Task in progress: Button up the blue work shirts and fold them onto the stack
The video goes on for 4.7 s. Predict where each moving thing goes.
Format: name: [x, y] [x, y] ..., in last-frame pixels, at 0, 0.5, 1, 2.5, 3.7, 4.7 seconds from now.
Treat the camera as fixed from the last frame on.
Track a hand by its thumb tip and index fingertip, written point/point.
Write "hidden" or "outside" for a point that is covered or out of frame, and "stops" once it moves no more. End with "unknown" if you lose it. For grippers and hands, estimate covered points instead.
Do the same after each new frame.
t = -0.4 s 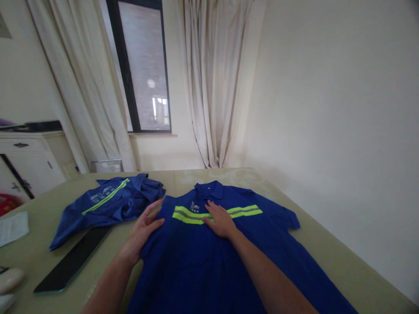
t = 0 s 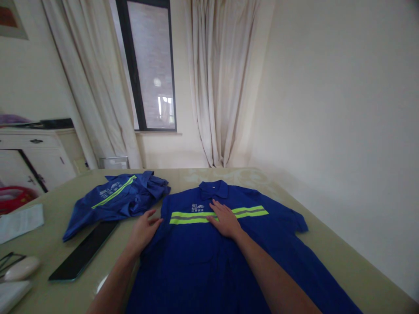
blue work shirt with reflective stripe: [216, 253] [222, 253] [216, 253] [217, 246] [218, 244] [215, 239]
left hand: [166, 217]/[161, 212] [187, 231]/[183, 217] [151, 205]/[150, 200] [192, 225]/[191, 212] [193, 225]/[192, 212] [171, 211]/[170, 203]
right hand: [208, 217]/[209, 204] [207, 217]/[209, 205] [208, 217]/[209, 205] [278, 203]/[278, 197] [280, 200]/[279, 197] [240, 210]/[246, 202]

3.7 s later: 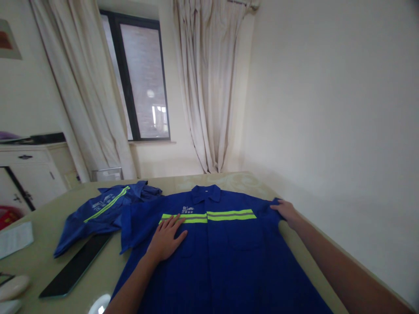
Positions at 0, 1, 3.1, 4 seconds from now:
blue work shirt with reflective stripe: [211, 249] [208, 244] hidden [218, 268]
left hand: [186, 231]/[185, 219] [163, 219]/[162, 211] unknown
right hand: [268, 202]/[268, 199] [232, 214]/[238, 205] unknown

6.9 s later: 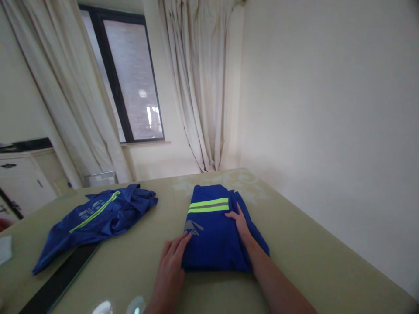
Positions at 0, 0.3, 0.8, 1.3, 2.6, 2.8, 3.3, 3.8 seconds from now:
blue work shirt with reflective stripe: [217, 230] [215, 230] [217, 233] [224, 237] [241, 250] [241, 250] [246, 187] [245, 186]
blue work shirt with reflective stripe: [100, 217] [100, 217] [100, 217] [100, 217] [100, 217] [100, 217] [100, 217] [154, 237]
left hand: [172, 270]/[190, 235] [172, 266]/[183, 236] [164, 270]/[185, 242] [171, 266]/[186, 234] [183, 251]/[187, 248] [155, 231]/[150, 218] [129, 227]/[120, 222] [194, 250]/[203, 245]

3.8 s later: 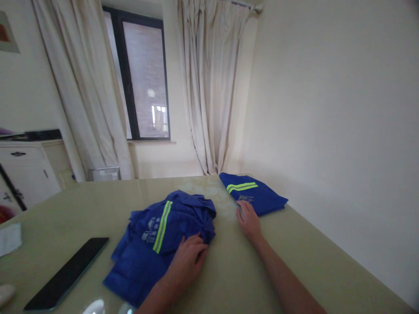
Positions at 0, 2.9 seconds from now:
blue work shirt with reflective stripe: [164, 237] [205, 272]
left hand: [201, 254]/[209, 249] [161, 225]/[167, 217]
right hand: [238, 209]/[235, 202] [240, 212]/[246, 230]

